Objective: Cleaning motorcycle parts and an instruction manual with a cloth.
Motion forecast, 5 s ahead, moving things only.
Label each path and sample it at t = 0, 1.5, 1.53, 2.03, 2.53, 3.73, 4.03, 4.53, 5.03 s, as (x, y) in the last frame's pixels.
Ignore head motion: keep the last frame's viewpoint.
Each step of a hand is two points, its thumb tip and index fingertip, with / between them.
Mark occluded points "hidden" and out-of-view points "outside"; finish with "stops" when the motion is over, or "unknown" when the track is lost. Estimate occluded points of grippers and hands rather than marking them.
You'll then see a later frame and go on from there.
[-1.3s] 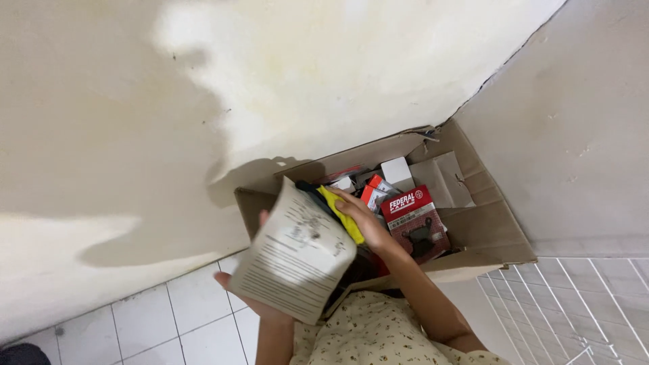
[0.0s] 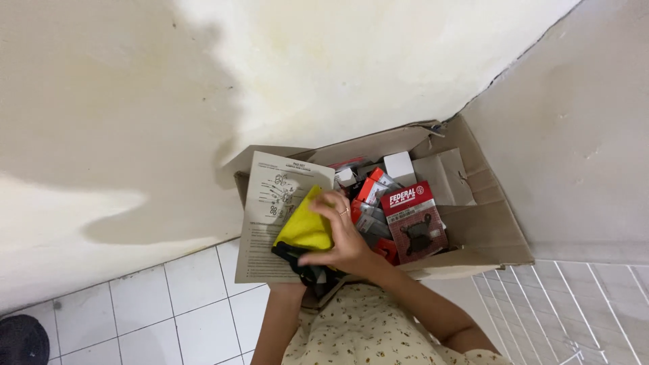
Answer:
carburetor kit card with printed instructions: (282, 218) (313, 222) (314, 222) (300, 228) (305, 220) (305, 201) (283, 207) (305, 211) (300, 207)
yellow and black cloth: (304, 235) (291, 248) (292, 242) (294, 240) (271, 289) (280, 258) (295, 262) (316, 235) (305, 259)
left hand: (256, 230)/(281, 206) (261, 226)/(290, 210) (261, 225)/(290, 209) (256, 230)/(280, 215) (257, 221)/(283, 207) (231, 214)/(272, 190) (225, 215)/(266, 185) (259, 216)/(296, 195) (248, 211)/(283, 188)
right hand: (302, 260)/(312, 207) (279, 274)/(276, 233) (277, 261)/(275, 228) (294, 219)/(292, 207) (314, 246)/(309, 251) (276, 261)/(263, 243) (287, 274)/(275, 261) (292, 272)/(276, 257) (294, 264)/(291, 253)

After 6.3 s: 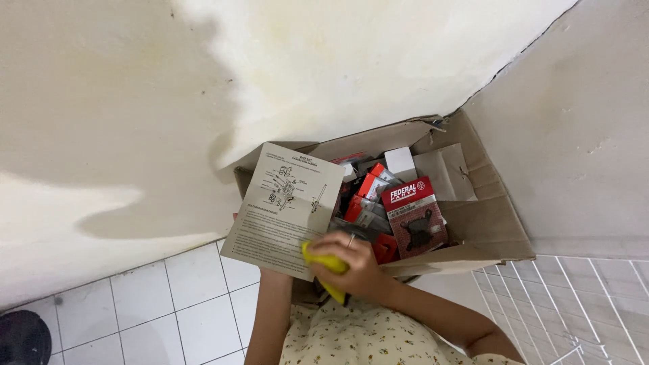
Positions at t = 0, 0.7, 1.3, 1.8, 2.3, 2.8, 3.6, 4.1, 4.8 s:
carburetor kit card with printed instructions: (284, 211) (287, 214) (295, 212) (313, 220) (309, 218) (310, 226) (298, 238) (281, 228) (293, 226)
yellow and black cloth: (327, 269) (327, 280) (313, 268) (330, 224) (296, 262) (299, 229) (320, 200) (276, 245) (274, 245)
left hand: (236, 216)/(263, 192) (246, 216)/(275, 195) (249, 220)/(283, 204) (263, 220)/(300, 204) (262, 217)/(291, 204) (264, 226)/(289, 219) (267, 262)/(280, 255) (247, 240)/(238, 249) (248, 243)/(264, 216)
right hand: (312, 260)/(316, 248) (313, 276)/(314, 262) (306, 255)/(306, 248) (309, 227)/(312, 221) (269, 259)/(266, 255) (276, 233)/(270, 223) (305, 194)/(302, 181) (235, 284)/(232, 277) (255, 245)/(250, 233)

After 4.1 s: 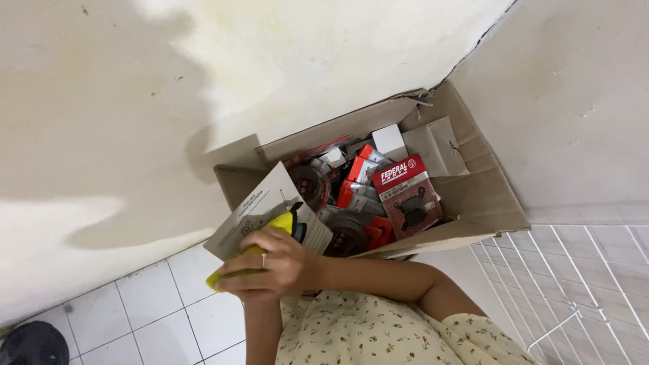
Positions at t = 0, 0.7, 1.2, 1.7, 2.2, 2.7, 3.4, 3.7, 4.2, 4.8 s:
carburetor kit card with printed instructions: (272, 225) (286, 222) (287, 222) (280, 241) (277, 243) (305, 227) (249, 244) (255, 237) (276, 244) (284, 242)
yellow and black cloth: (266, 243) (263, 244) (263, 236) (288, 207) (289, 200) (277, 223) (318, 209) (331, 196) (279, 219) (288, 224)
left hand: (238, 240)/(229, 251) (240, 243)/(256, 214) (258, 239)/(252, 230) (228, 257)/(256, 221) (236, 267)/(266, 222) (254, 251)/(257, 224) (232, 277)/(222, 212) (233, 261)/(228, 209) (264, 252)/(238, 198) (263, 249)/(254, 197)
right hand: (227, 286)/(222, 279) (244, 245)/(237, 234) (250, 247)/(234, 236) (266, 210)/(249, 197) (288, 199)/(273, 174) (254, 246)/(235, 225) (313, 221)/(319, 161) (325, 208)/(347, 183) (298, 257)/(277, 232) (302, 270)/(293, 216)

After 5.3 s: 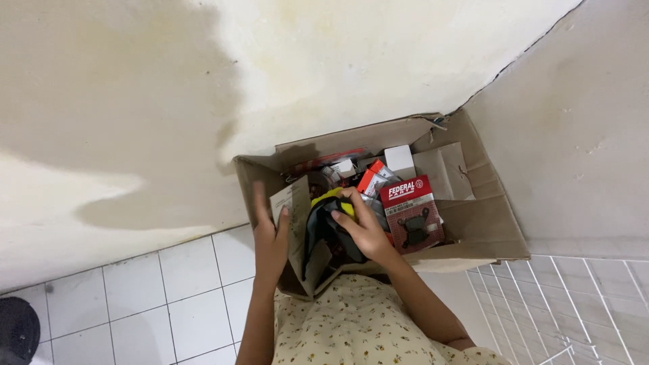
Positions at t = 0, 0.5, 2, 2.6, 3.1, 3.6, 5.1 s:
carburetor kit card with printed instructions: (294, 223) (297, 221) (317, 216) (316, 215) hidden hidden hidden
yellow and black cloth: (331, 221) (332, 212) (358, 216) (354, 216) (334, 217) (324, 218) (332, 211)
left hand: (285, 208)/(267, 191) (318, 227)/(306, 207) (330, 237)/(323, 231) (325, 237)/(317, 227) (294, 214)/(301, 216) (290, 216)/(298, 221) (316, 223)/(306, 211)
right hand: (330, 218)/(336, 199) (340, 213)/(338, 180) (389, 209)/(375, 195) (386, 201)/(374, 191) (338, 252)/(334, 246) (328, 244)/(326, 236) (349, 208)/(360, 199)

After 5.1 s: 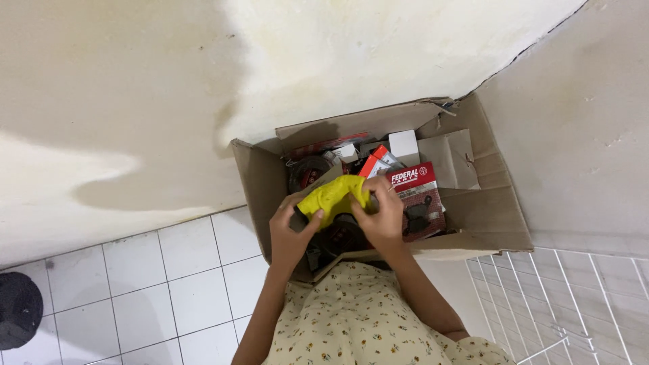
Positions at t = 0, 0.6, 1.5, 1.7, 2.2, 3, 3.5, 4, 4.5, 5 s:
carburetor kit card with printed instructions: hidden (326, 184) (319, 187) (317, 182) (287, 185) (299, 198) (284, 192) (298, 187) (298, 215) (277, 207)
yellow and black cloth: (335, 199) (309, 207) (312, 246) (330, 216) (345, 213) (351, 196) (341, 196) (290, 214) (311, 159) (330, 170)
left hand: (319, 210)/(309, 198) (313, 217)/(301, 193) (319, 212)/(297, 172) (300, 205)/(288, 176) (265, 212)/(238, 172) (283, 209)/(300, 194) (260, 209)/(283, 184) (289, 223)/(300, 211) (292, 234)/(300, 217) (282, 240)/(268, 224)
right hand: (352, 196)/(364, 187) (312, 232)/(314, 225) (316, 242)/(310, 212) (332, 217)/(329, 206) (343, 205)/(341, 190) (342, 194)/(359, 172) (331, 201)/(346, 179) (290, 218)/(298, 182) (296, 168)/(302, 146) (324, 167)/(330, 146)

